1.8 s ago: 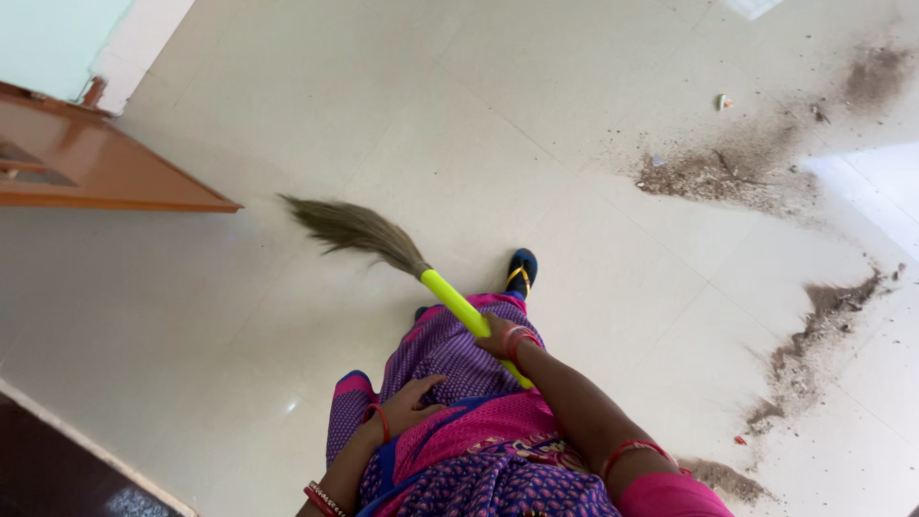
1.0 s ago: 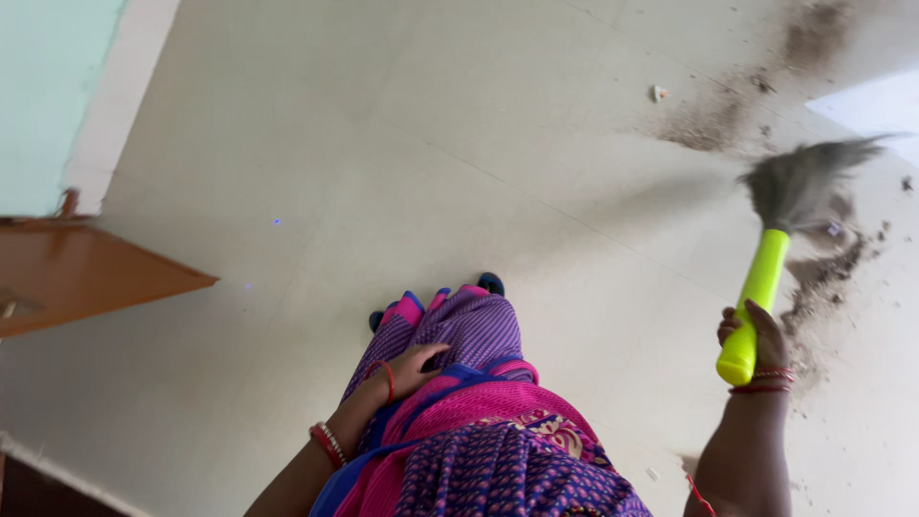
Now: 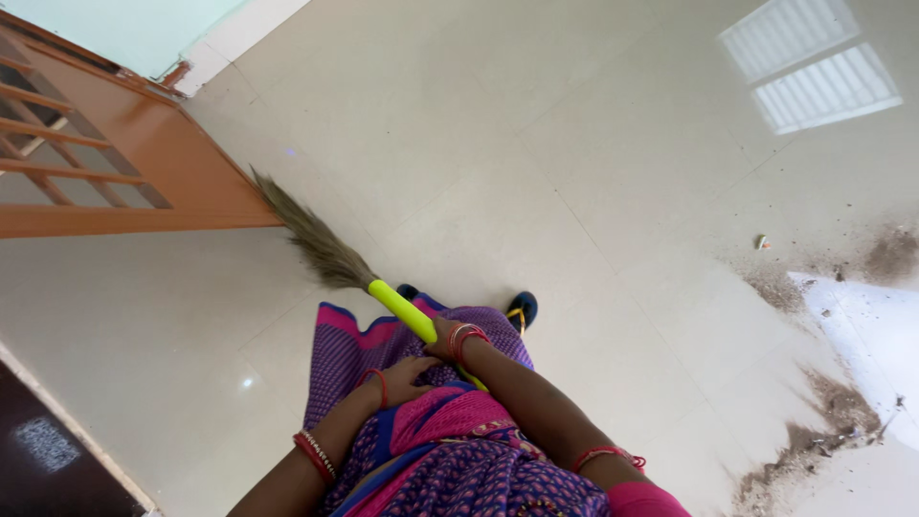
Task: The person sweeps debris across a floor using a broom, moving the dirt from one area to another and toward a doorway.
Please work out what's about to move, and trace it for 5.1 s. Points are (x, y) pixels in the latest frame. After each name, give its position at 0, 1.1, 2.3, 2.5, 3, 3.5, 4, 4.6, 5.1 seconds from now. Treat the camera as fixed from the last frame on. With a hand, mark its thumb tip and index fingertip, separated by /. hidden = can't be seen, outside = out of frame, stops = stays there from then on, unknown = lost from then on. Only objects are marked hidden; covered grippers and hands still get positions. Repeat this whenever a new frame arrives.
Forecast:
grass broom with neon green handle: (373, 286) (714, 181) (520, 109) (442, 92) (325, 94) outside outside outside outside
left hand: (434, 391)/(441, 358) (517, 303)/(514, 277) (375, 238)/(382, 218) (363, 230)/(371, 209) (364, 201)/(366, 189) (385, 137)/(388, 128) (382, 66)/(396, 63) outside outside
right hand: (426, 347)/(434, 326) (683, 272)/(692, 271) (521, 192)/(536, 204) (488, 198)/(512, 181) (391, 140)/(397, 125) (486, 33)/(500, 42) (472, 5)/(484, 21) outside/(499, 7) (546, 0)/(566, 26)

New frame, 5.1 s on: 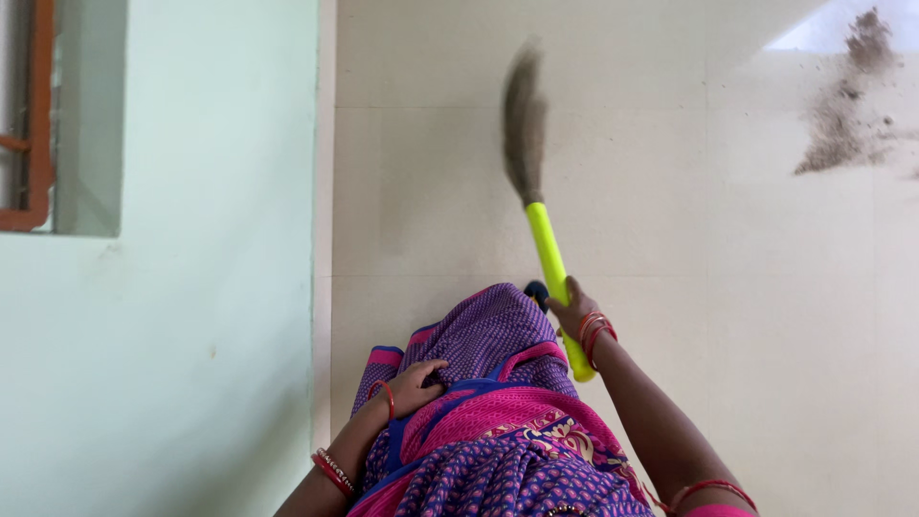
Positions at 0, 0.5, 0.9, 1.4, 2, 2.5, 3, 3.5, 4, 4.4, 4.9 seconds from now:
grass broom with neon green handle: (534, 204) (525, 289) (758, 208) (711, 99) (589, 212) (794, 58) (495, 57) (549, 67) outside outside outside
left hand: (442, 388)/(445, 361) (516, 330)/(516, 311) (590, 279)/(579, 267) (621, 255)/(603, 244) (620, 251)/(596, 236) (616, 225)/(596, 211) (532, 152)/(534, 138) (451, 119)/(450, 112) (452, 80)/(450, 79) (462, 28)/(454, 32) outside
right hand: (551, 297)/(569, 282) (590, 332)/(596, 315) (789, 280)/(803, 291) (711, 199)/(725, 197) (653, 266)/(652, 261) (776, 126)/(783, 142) (559, 141)/(561, 129) (594, 126)/(605, 134) (564, 16)/(583, 19) (471, 17)/(478, 28) outside

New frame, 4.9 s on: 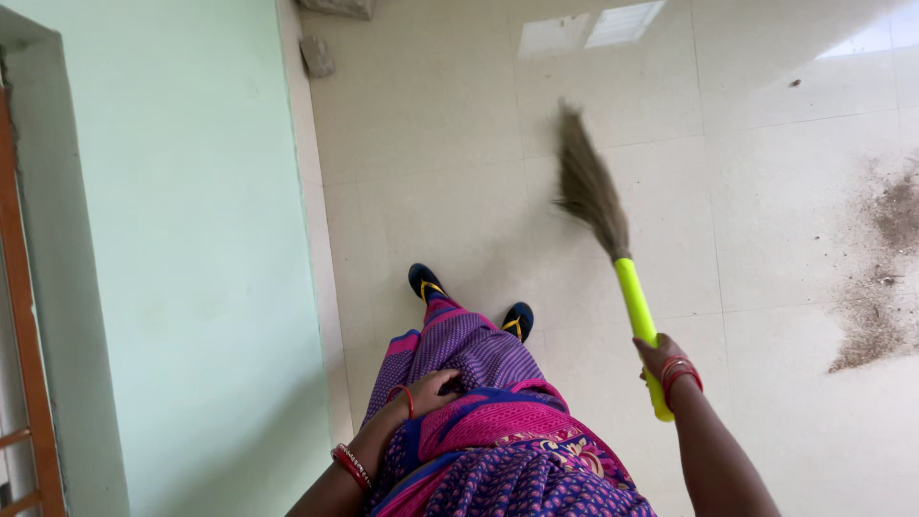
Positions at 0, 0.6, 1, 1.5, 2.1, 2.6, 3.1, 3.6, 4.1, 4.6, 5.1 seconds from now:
grass broom with neon green handle: (622, 258) (407, 203) (445, 199) (576, 82) (435, 88) outside outside outside outside outside outside
left hand: (460, 397)/(460, 368) (415, 295)/(424, 273) (377, 265)/(389, 246) (380, 217)/(390, 200) (430, 121)/(435, 110) (474, 48)/(481, 44) outside outside outside outside outside
right hand: (632, 339)/(646, 346) (450, 295)/(468, 266) (482, 282)/(501, 270) (543, 178)/(564, 186) (481, 136)/(484, 132) (628, 67)/(641, 89) outside outside outside outside (692, 23)/(706, 43)

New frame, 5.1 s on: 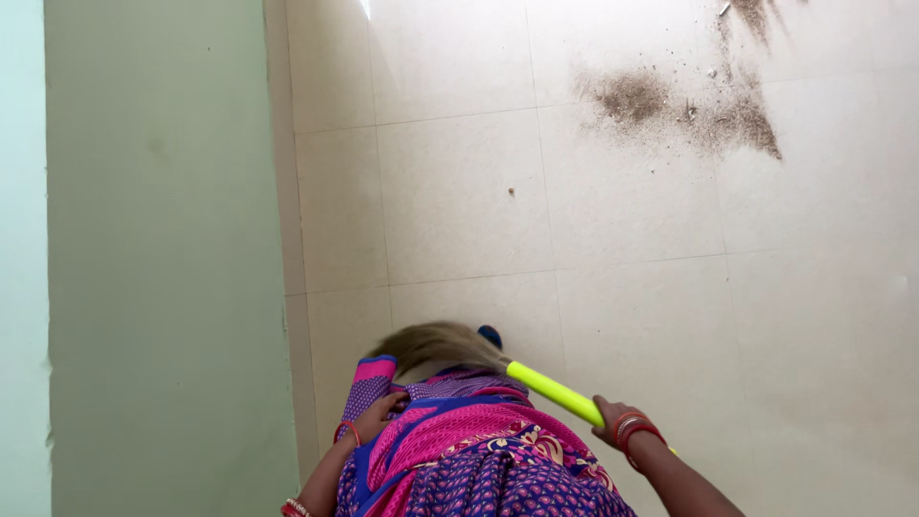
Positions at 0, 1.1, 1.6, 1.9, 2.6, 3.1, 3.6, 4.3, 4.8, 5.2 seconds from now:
grass broom with neon green handle: (508, 368) (322, 226) (425, 153) (524, 85) (551, 188) (381, 289) (471, 211) outside outside (415, 171)
left hand: (413, 416)/(415, 384) (321, 290)/(335, 269) (322, 223)/(337, 209) (338, 192)/(353, 182) (367, 176)/(389, 170) (340, 134)/(364, 133) (324, 69)/(348, 72) (349, 13)/(372, 21) (359, 3)/(381, 13) outside/(372, 11)
right hand: (593, 431)/(597, 401) (369, 276)/(379, 265) (463, 221)/(480, 213) (525, 153)/(548, 154) (461, 283)/(490, 292) (373, 267)/(380, 277) (411, 206)/(410, 210) (468, 26)/(488, 42) (437, 45)/(467, 59) (330, 138)/(328, 154)

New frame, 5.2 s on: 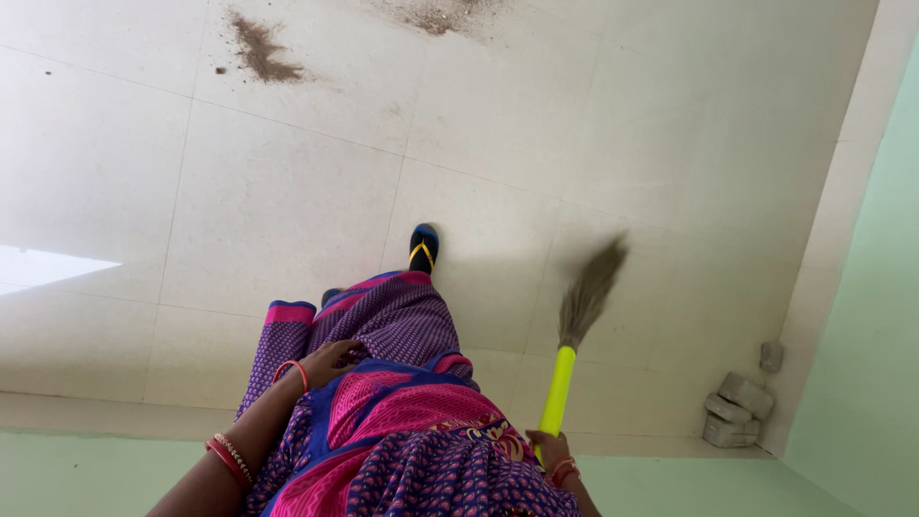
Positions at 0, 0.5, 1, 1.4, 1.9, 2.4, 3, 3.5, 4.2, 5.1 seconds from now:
grass broom with neon green handle: (567, 348) (425, 261) (306, 151) (553, 228) (638, 282) (608, 127) (371, 5) outside (694, 39) outside
left hand: (356, 365)/(361, 341) (334, 385)/(336, 358) (319, 372)/(325, 342) (354, 323)/(367, 296) (436, 243)/(447, 228) (453, 227)/(454, 210) (368, 160)/(368, 143) (492, 44)/(497, 28) (632, 60)/(614, 67) (653, 16)/(610, 33)
right hand: (526, 423)/(530, 425) (440, 357)/(451, 340) (394, 282)/(403, 248) (526, 368)/(542, 349) (612, 306)/(612, 309) (590, 213)/(599, 209) (437, 108)/(439, 94) (486, 58)/(482, 29) (648, 95)/(649, 107) (609, 28)/(612, 37)

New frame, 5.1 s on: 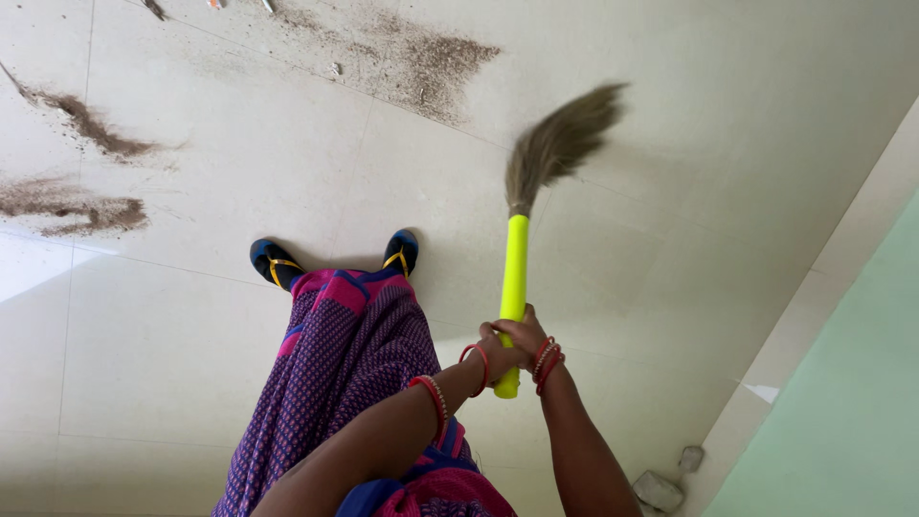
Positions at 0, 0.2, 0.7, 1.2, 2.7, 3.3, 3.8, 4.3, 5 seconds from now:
grass broom with neon green handle: (518, 215) (447, 183) (191, 138) (74, 146) outside (310, 26) outside outside outside
left hand: (529, 363)/(497, 334) (475, 341)/(450, 317) (299, 296)/(273, 273) (160, 473)/(129, 382) (130, 408)/(115, 325) (311, 121)/(326, 133) outside outside outside
right hand: (500, 320)/(512, 309) (437, 305)/(459, 286) (255, 270)/(283, 234) (101, 283)/(156, 244) (60, 271)/(72, 189) (299, 87)/(304, 99) outside outside outside

